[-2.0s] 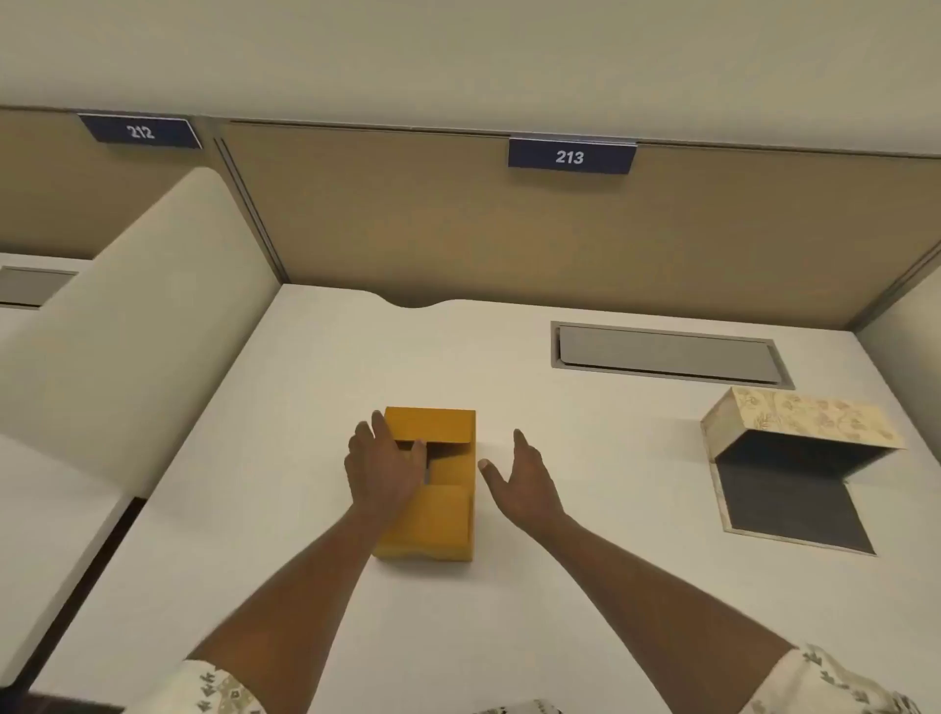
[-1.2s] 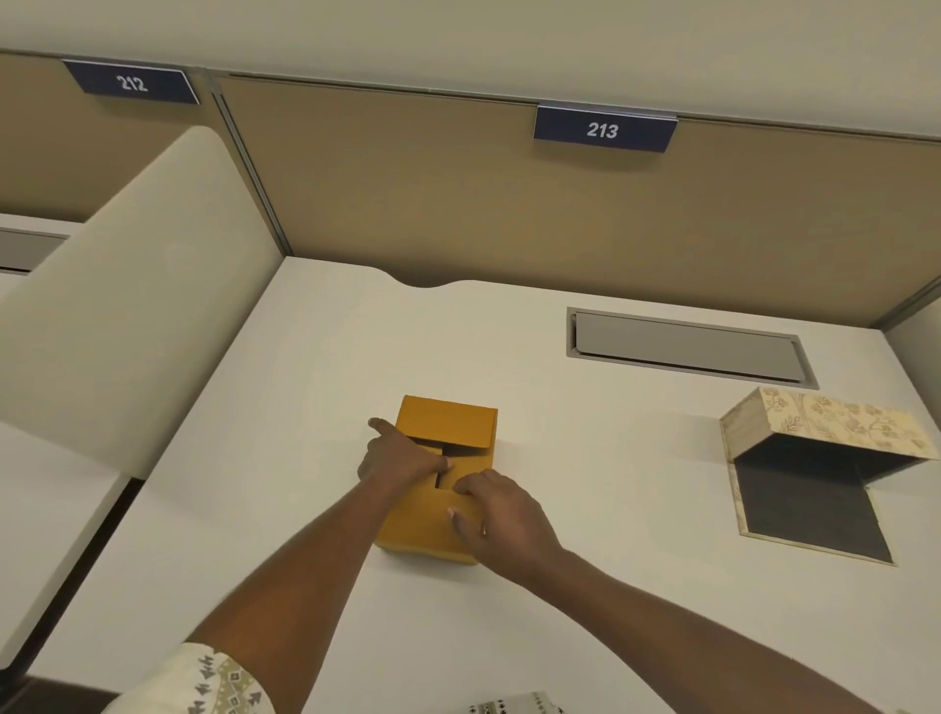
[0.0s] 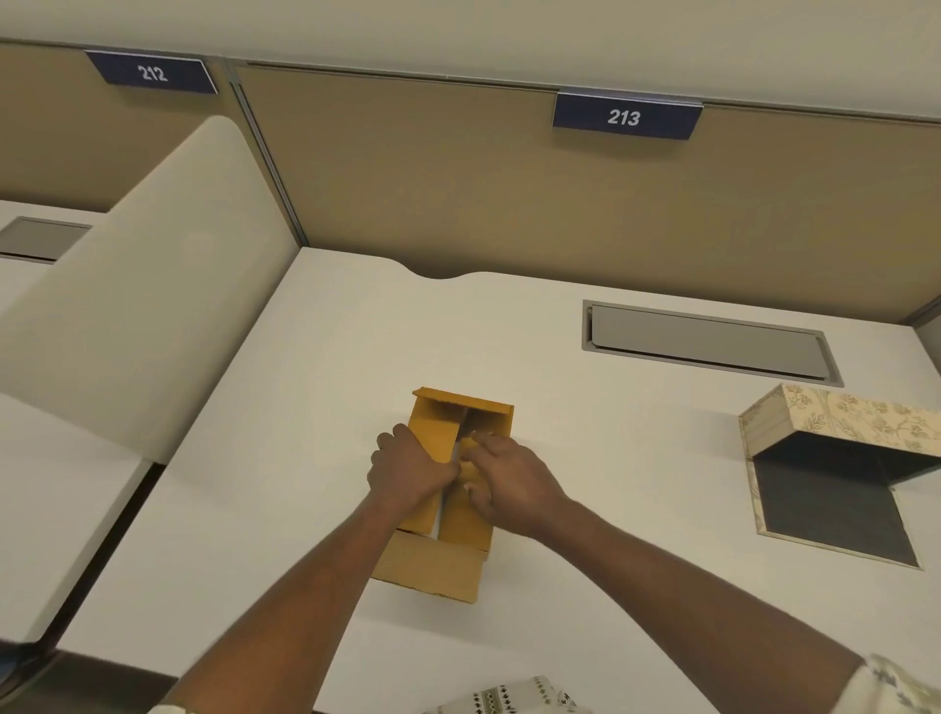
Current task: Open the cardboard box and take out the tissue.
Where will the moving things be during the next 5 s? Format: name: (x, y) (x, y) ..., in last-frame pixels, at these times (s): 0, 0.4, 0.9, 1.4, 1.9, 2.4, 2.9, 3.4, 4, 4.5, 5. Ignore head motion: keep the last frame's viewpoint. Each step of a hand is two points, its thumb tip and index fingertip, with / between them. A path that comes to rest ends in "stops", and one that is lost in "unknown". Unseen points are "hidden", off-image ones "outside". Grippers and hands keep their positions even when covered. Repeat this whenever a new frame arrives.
stack of white tissues: hidden (441, 468) (441, 468) (441, 468) (441, 468) (441, 468) (460, 457) stops
left hand: (462, 463)/(409, 438) (427, 430)/(415, 452) (365, 430)/(363, 449) (358, 441)/(360, 459) (359, 442)/(359, 455) (401, 457)/(407, 408) (461, 476)/(429, 471) (456, 481)/(449, 500) (464, 477)/(438, 488) (464, 476)/(444, 490) (467, 467)/(444, 481)
right hand: (467, 484)/(465, 453) (476, 438)/(478, 398) (467, 437)/(463, 399) (439, 491)/(446, 475) (492, 457)/(523, 460) (476, 464)/(487, 450) (462, 446)/(480, 466) (462, 452)/(480, 477) (461, 451)/(475, 475) (466, 453)/(487, 474) (466, 453)/(488, 472)

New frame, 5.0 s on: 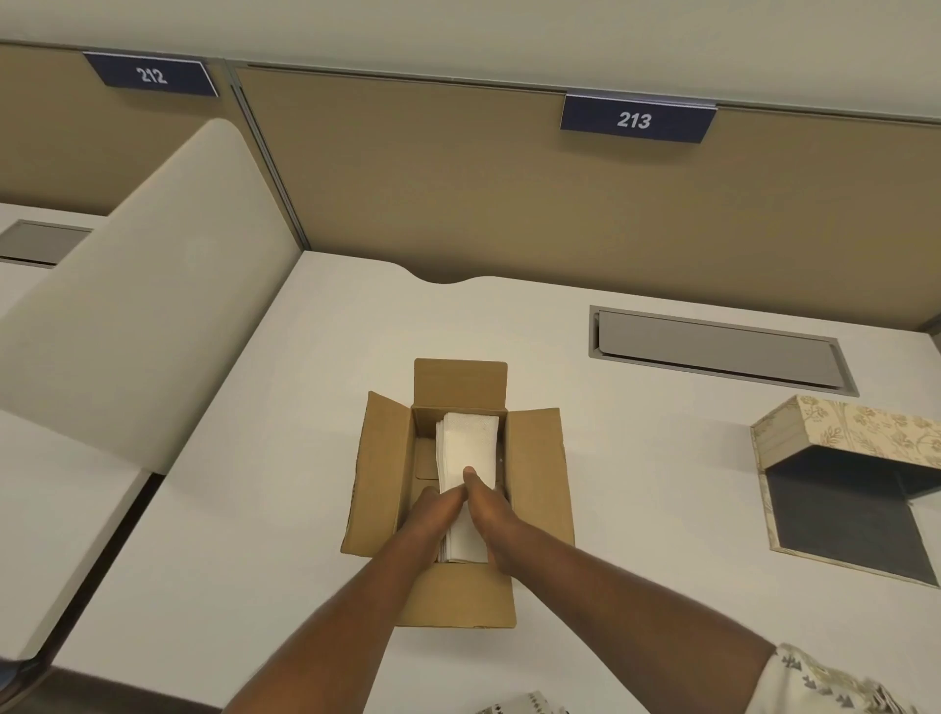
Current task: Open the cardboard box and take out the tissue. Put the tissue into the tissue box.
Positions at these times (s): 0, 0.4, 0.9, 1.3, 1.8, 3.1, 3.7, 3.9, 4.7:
yellow cardboard box: (459, 490) (459, 490) (456, 490) (455, 488) (439, 472) stops
stack of white tissues: (466, 478) (464, 477) (474, 483) (494, 503) (586, 518) outside (889, 562) (870, 567) (854, 556)
left hand: (471, 480)/(447, 493) (475, 489)/(449, 500) (479, 476)/(472, 488) (482, 475)/(478, 485) (524, 458)/(499, 448) (752, 520)/(707, 504) (697, 548)/(700, 513) (688, 565)/(693, 528) (707, 579)/(700, 524)
right hand: (471, 466)/(493, 485) (462, 478)/(498, 476) (482, 624)/(491, 587) (526, 581)/(523, 587) (586, 489)/(565, 497) (868, 492)/(854, 487) (812, 590)/(821, 558) (814, 604)/(810, 564) (776, 594)/(775, 534)

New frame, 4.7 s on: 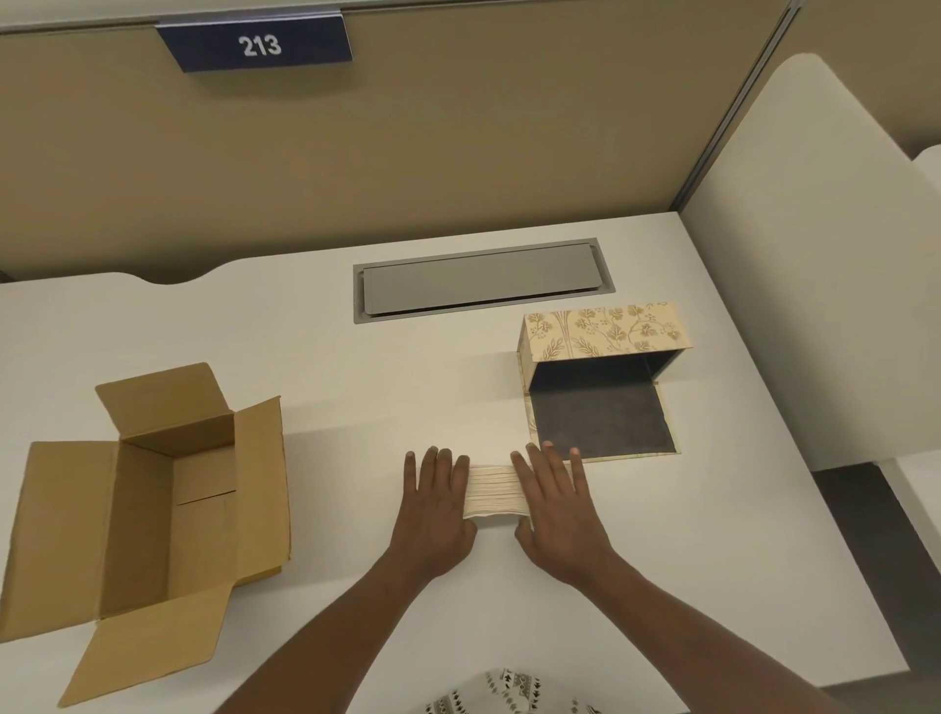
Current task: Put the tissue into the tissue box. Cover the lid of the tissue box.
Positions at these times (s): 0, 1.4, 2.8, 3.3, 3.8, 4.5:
stack of white tissues: (496, 490) (600, 415) (603, 412) (603, 409) (606, 409) (615, 424)
cream floral tissue box: (600, 371) (600, 371) (600, 371) (602, 363) (607, 369) (619, 388)
left hand: (461, 524)/(457, 470) (554, 406)/(533, 403) (559, 403)/(525, 390) (565, 328)/(532, 296) (593, 366)/(566, 311) (596, 397)/(579, 352)
right hand: (521, 517)/(519, 459) (652, 397)/(662, 400) (654, 398)/(674, 390) (636, 427)/(655, 397) (595, 464)/(607, 420) (638, 438)/(632, 441)

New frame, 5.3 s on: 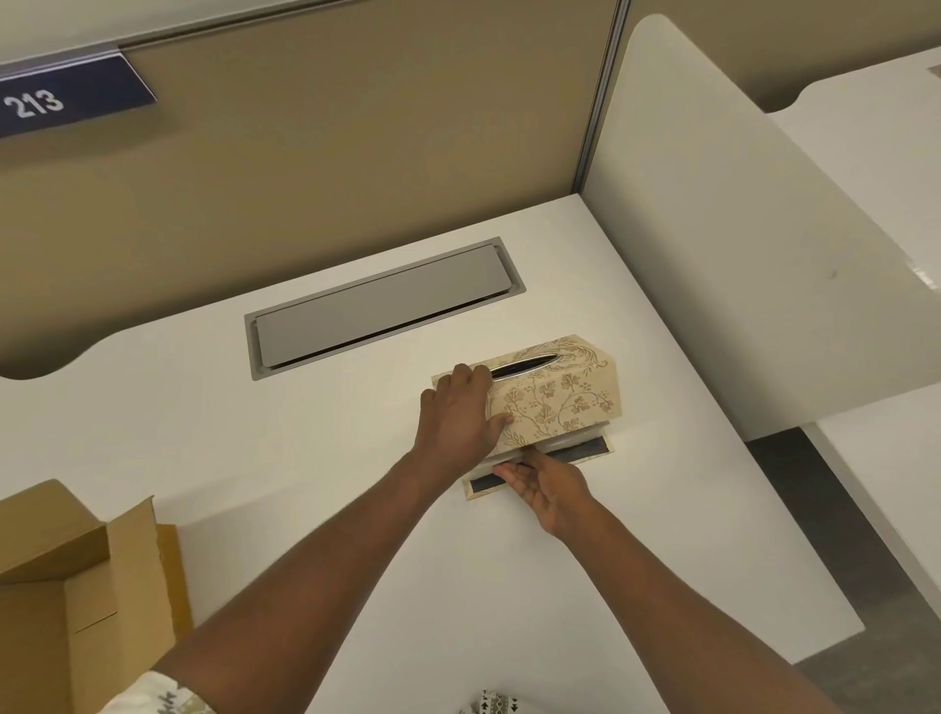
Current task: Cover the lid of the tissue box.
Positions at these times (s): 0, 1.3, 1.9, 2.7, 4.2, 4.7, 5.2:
stack of white tissues: (541, 445) hidden (537, 445) (532, 436) (521, 421) stops
cream floral tissue box: (534, 405) (536, 422) (532, 405) (526, 401) (512, 378) stops
left hand: (509, 413)/(487, 381) (517, 475)/(503, 443) (505, 392)/(494, 372) (500, 373)/(491, 362) (462, 412)/(453, 435) stops
right hand: (515, 445)/(510, 451) (544, 466)/(537, 464) (513, 450)/(511, 465) (524, 438)/(520, 466) (566, 389)/(590, 381) (567, 391)/(589, 383) (593, 384)/(600, 384)

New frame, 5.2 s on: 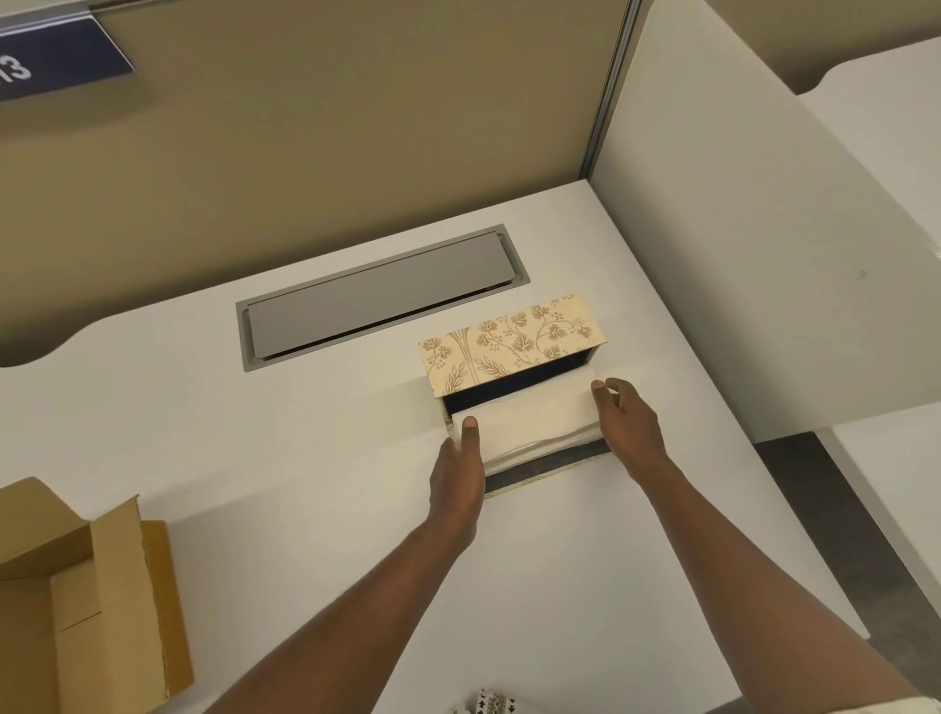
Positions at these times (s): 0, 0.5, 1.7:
cream floral tissue box: (515, 375) (512, 375) (541, 428)
left hand: (465, 417)/(453, 432) (434, 362)/(387, 360) (487, 495)/(506, 460)
right hand: (598, 382)/(605, 382) (589, 402)/(606, 378) (566, 489)/(579, 468)

